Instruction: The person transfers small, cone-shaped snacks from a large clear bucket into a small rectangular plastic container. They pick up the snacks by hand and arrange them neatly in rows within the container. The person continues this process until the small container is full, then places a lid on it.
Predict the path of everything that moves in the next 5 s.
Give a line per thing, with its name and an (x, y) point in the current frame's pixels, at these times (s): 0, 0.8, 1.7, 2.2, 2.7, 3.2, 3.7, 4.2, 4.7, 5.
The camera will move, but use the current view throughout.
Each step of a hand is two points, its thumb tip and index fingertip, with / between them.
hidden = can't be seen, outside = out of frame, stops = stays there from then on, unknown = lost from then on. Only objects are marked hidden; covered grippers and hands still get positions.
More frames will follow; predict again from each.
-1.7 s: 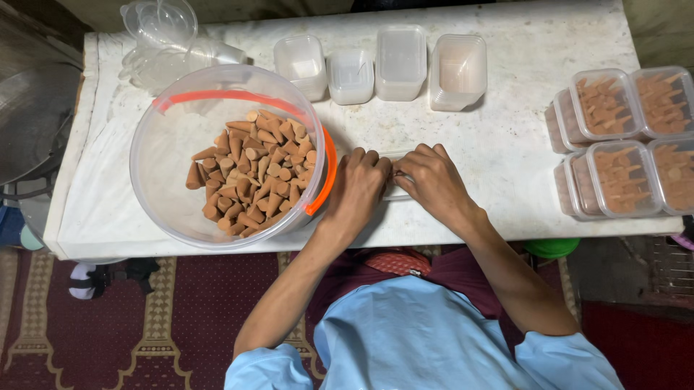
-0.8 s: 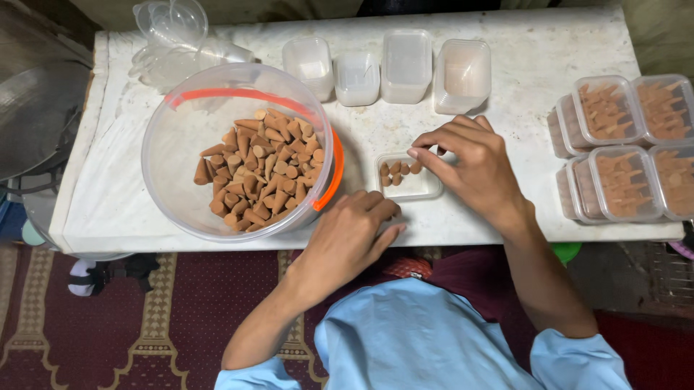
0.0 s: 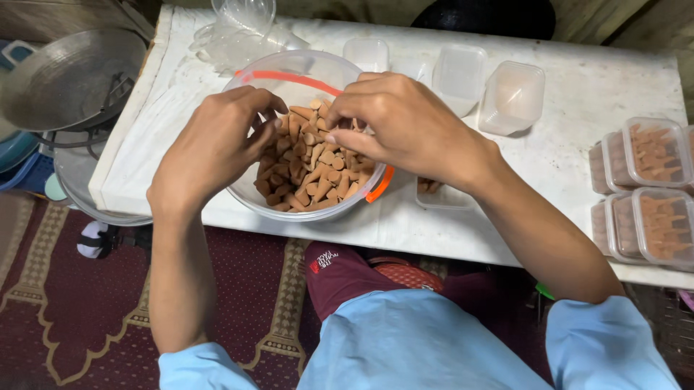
pale tan cone snack: hidden hidden hidden hidden (340, 129) (382, 112) (507, 153) (463, 187) hidden hidden
brown cone snack: hidden hidden hidden hidden hidden (338, 137) (474, 175) (457, 178) hidden hidden
left hand: (277, 125)/(278, 120) (262, 140)/(271, 135) (276, 153)/(278, 143) (314, 177)/(316, 175) (308, 148)/(313, 142) (341, 125)/(340, 121) (469, 194)/(475, 186) (448, 184)/(447, 189) stops
right hand: (329, 138)/(333, 130) (332, 159)/(334, 149) (347, 150)/(349, 140) (353, 148)/(351, 135) (347, 137)/(346, 134) (385, 117)/(388, 104) (521, 152)/(528, 140) (473, 187)/(471, 179) (463, 190)/(461, 184) (462, 191)/(461, 184)

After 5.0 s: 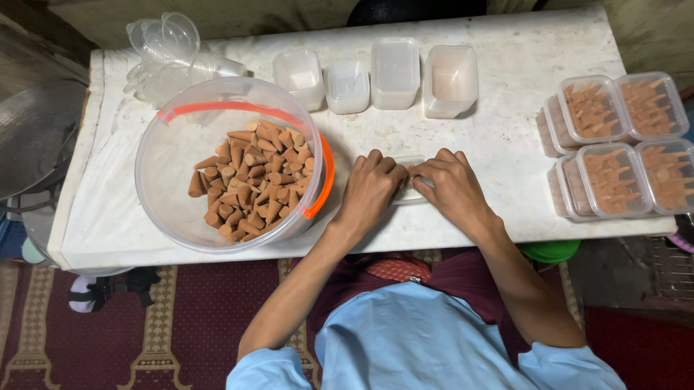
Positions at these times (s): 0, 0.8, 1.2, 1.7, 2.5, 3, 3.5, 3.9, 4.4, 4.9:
left hand: (400, 179)/(399, 181) (387, 190)/(391, 188) (387, 221)/(388, 222) (237, 176)/(250, 159) (208, 178)/(211, 164) (211, 169)/(226, 147) (226, 137)/(236, 129) (241, 118)/(242, 118) (236, 136)/(235, 129) (218, 173)/(221, 155)
right hand: (416, 182)/(413, 176) (424, 172)/(422, 164) (410, 154)/(409, 151) (279, 166)/(274, 156) (303, 164)/(288, 155) (272, 159)/(283, 150) (280, 174)/(277, 169) (282, 175)/(277, 169) (279, 177)/(273, 170) (259, 148)/(251, 144)

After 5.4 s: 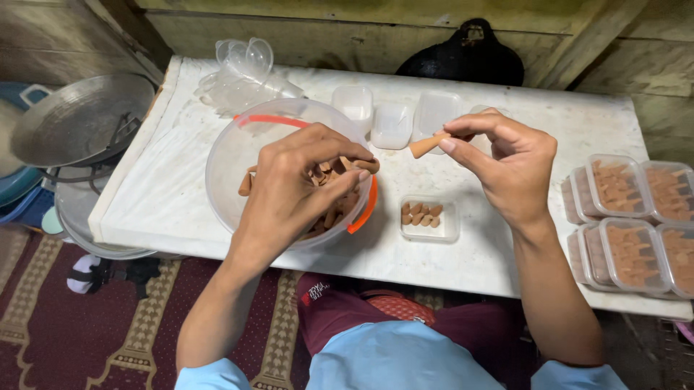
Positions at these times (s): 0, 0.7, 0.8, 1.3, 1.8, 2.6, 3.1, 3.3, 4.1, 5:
tan cone snack: (427, 144) (438, 218) (434, 220) (423, 228) hidden hidden hidden hidden hidden hidden
brown cone snack: (367, 166) (424, 231) (417, 229) hidden hidden hidden (419, 229) (419, 229) hidden hidden
left hand: (364, 169)/(373, 159) (419, 230)/(430, 230) (418, 229)/(422, 227) (411, 223)/(414, 228) (410, 227)/(409, 232) (406, 230)/(406, 219) (408, 230)/(407, 222) (407, 230)/(406, 225) (266, 156)/(268, 154) (274, 169)/(281, 158)
right hand: (442, 140)/(448, 128) (445, 215)/(441, 210) (442, 218)/(438, 212) (427, 227)/(425, 223) (427, 227)/(424, 223) (425, 228)/(423, 225) (435, 219)/(434, 215) (445, 214)/(443, 210) (343, 159)/(351, 151) (332, 166)/(332, 165)

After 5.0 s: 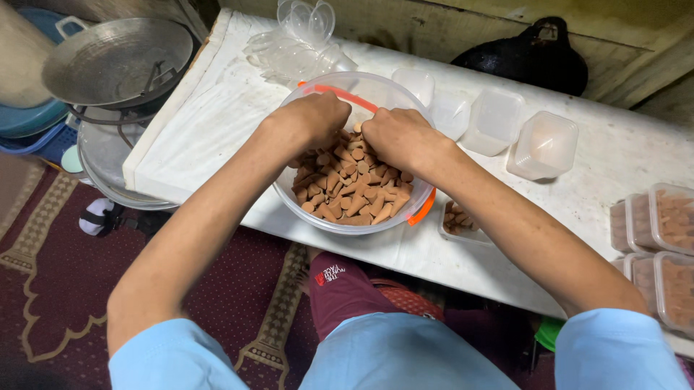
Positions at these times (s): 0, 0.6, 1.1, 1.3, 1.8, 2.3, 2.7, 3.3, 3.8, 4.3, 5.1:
tan cone snack: hidden hidden (438, 155) (511, 181) (508, 231) (486, 234) (480, 234) hidden hidden hidden hidden
brown cone snack: hidden hidden (399, 164) (454, 190) (496, 216) (487, 214) (480, 214) stops
left hand: (324, 143)/(332, 132) (316, 142)/(326, 131) (403, 161)/(397, 155) (464, 185)/(471, 182) (493, 231)/(495, 235) (482, 223)/(481, 226) (473, 226)/(473, 230) (474, 226)/(471, 230) (471, 229)/(468, 230) (467, 231)/(468, 231) (466, 224)/(467, 224)
right hand: (385, 149)/(385, 149) (386, 135)/(391, 140) (455, 156)/(457, 144) (528, 182)/(533, 172) (523, 234)/(518, 227) (491, 234)/(496, 232) (487, 237)/(490, 232) (487, 235)/(493, 248) (490, 231)/(494, 246) (485, 235)/(491, 242) (491, 233)/(498, 252)

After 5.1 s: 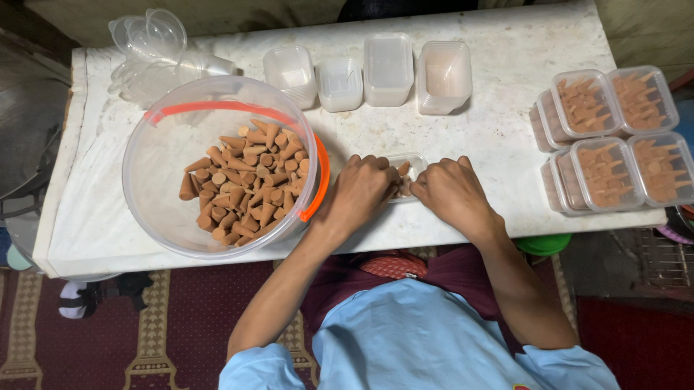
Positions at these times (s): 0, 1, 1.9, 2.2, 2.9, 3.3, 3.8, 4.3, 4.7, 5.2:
left hand: (392, 186)/(393, 185) (254, 182)/(259, 167) (192, 171)/(201, 150) (184, 166)/(189, 142) (186, 175)/(195, 152) (197, 179)/(199, 163) (224, 183)/(225, 163) (238, 174)/(244, 153) (257, 165)/(250, 151) (232, 164)/(233, 153)
right hand: (417, 186)/(429, 201) (324, 138)/(330, 138) (271, 135)/(281, 140) (264, 128)/(268, 133) (263, 146)/(251, 136) (259, 147)/(267, 141) (259, 146)/(282, 145) (242, 142)/(263, 141) (242, 137)/(261, 139) (237, 144)/(238, 143)

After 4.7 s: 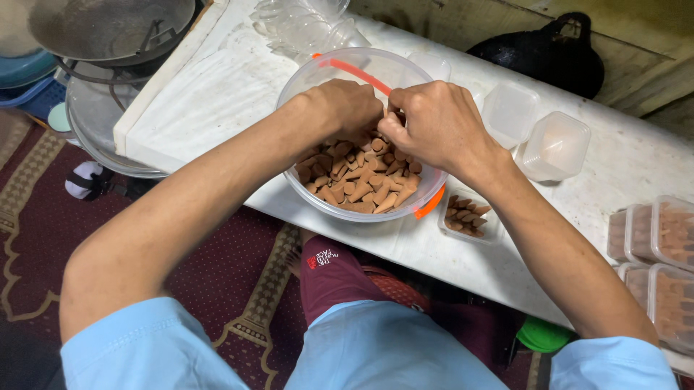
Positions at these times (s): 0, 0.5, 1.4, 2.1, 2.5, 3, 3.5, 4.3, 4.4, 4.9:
orange-brown cone snack: hidden hidden (403, 125) (423, 122) (421, 122) (451, 115) (575, 192) (490, 209) (487, 208) (477, 208)
brown cone snack: hidden hidden hidden hidden hidden (395, 127) (534, 188) (468, 207) (466, 208) hidden
left hand: (362, 145)/(362, 129) (353, 134)/(355, 124) (358, 125)/(348, 125) (390, 122)/(372, 120) (395, 134)/(361, 135) (400, 146)/(375, 132) (532, 194)/(494, 206) (462, 213)/(469, 206) stops
right hand: (394, 117)/(405, 126) (396, 121)/(392, 120) (412, 111)/(404, 111) (438, 113)/(426, 108) (439, 107)/(425, 104) (468, 109)/(456, 102) (598, 195)/(591, 182) (492, 213)/(492, 200) (486, 211)/(488, 201) (480, 215)/(480, 210)

